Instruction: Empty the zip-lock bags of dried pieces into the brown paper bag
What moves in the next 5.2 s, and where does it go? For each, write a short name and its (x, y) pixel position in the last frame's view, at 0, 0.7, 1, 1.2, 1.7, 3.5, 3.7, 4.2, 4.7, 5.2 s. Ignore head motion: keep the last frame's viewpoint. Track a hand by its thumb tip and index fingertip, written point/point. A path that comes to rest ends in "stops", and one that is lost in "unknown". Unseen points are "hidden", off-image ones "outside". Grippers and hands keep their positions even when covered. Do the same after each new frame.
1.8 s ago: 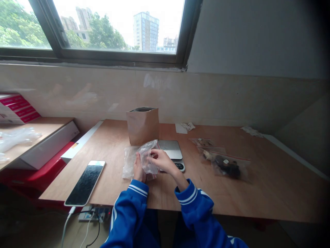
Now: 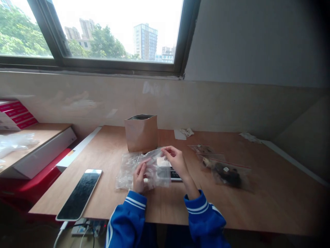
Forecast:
clear zip-lock bag with red seal: (153, 169) (156, 170) (161, 164) (161, 164) (135, 170) (128, 168) (128, 168) (131, 172) stops
zip-lock bag of dark dried pieces: (229, 176) (229, 176) (229, 176) (229, 176) (229, 173) hidden (222, 165) (165, 175) (168, 175) (172, 177)
left hand: (146, 165)/(149, 160) (146, 166)/(146, 160) (155, 176)/(153, 169) (154, 181)/(152, 170) (126, 174)/(121, 167) (142, 175)/(140, 164) (142, 176)/(142, 164) (160, 174)/(157, 182) (165, 175)/(164, 183) (171, 181)/(170, 191)
right hand: (163, 150)/(161, 152) (170, 178)/(172, 165) (172, 173)/(173, 164) (171, 173)/(171, 165) (215, 170)/(223, 164) unknown

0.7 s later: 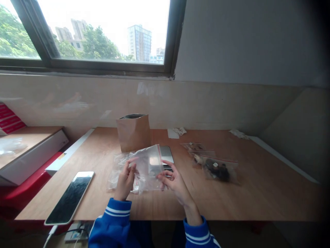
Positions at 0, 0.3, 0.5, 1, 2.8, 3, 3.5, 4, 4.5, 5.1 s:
clear zip-lock bag with red seal: (146, 169) (151, 162) (151, 163) (127, 170) (121, 168) (121, 169) (122, 171) stops
zip-lock bag of dark dried pieces: (219, 170) (219, 170) (219, 170) (218, 169) hidden (209, 160) (153, 173) (157, 173) (161, 174) (163, 171)
left hand: (137, 165)/(137, 159) (146, 175)/(145, 168) (144, 180)/(143, 169) (118, 174)/(113, 168) (134, 175)/(133, 164) (134, 176)/(135, 164) (149, 172)/(147, 180) (154, 173)/(153, 181) (160, 178)/(160, 188) (142, 174)/(143, 186)
right hand: (160, 175)/(162, 163) (162, 171)/(164, 162) (160, 171)/(162, 163) (205, 166)/(212, 160) unknown

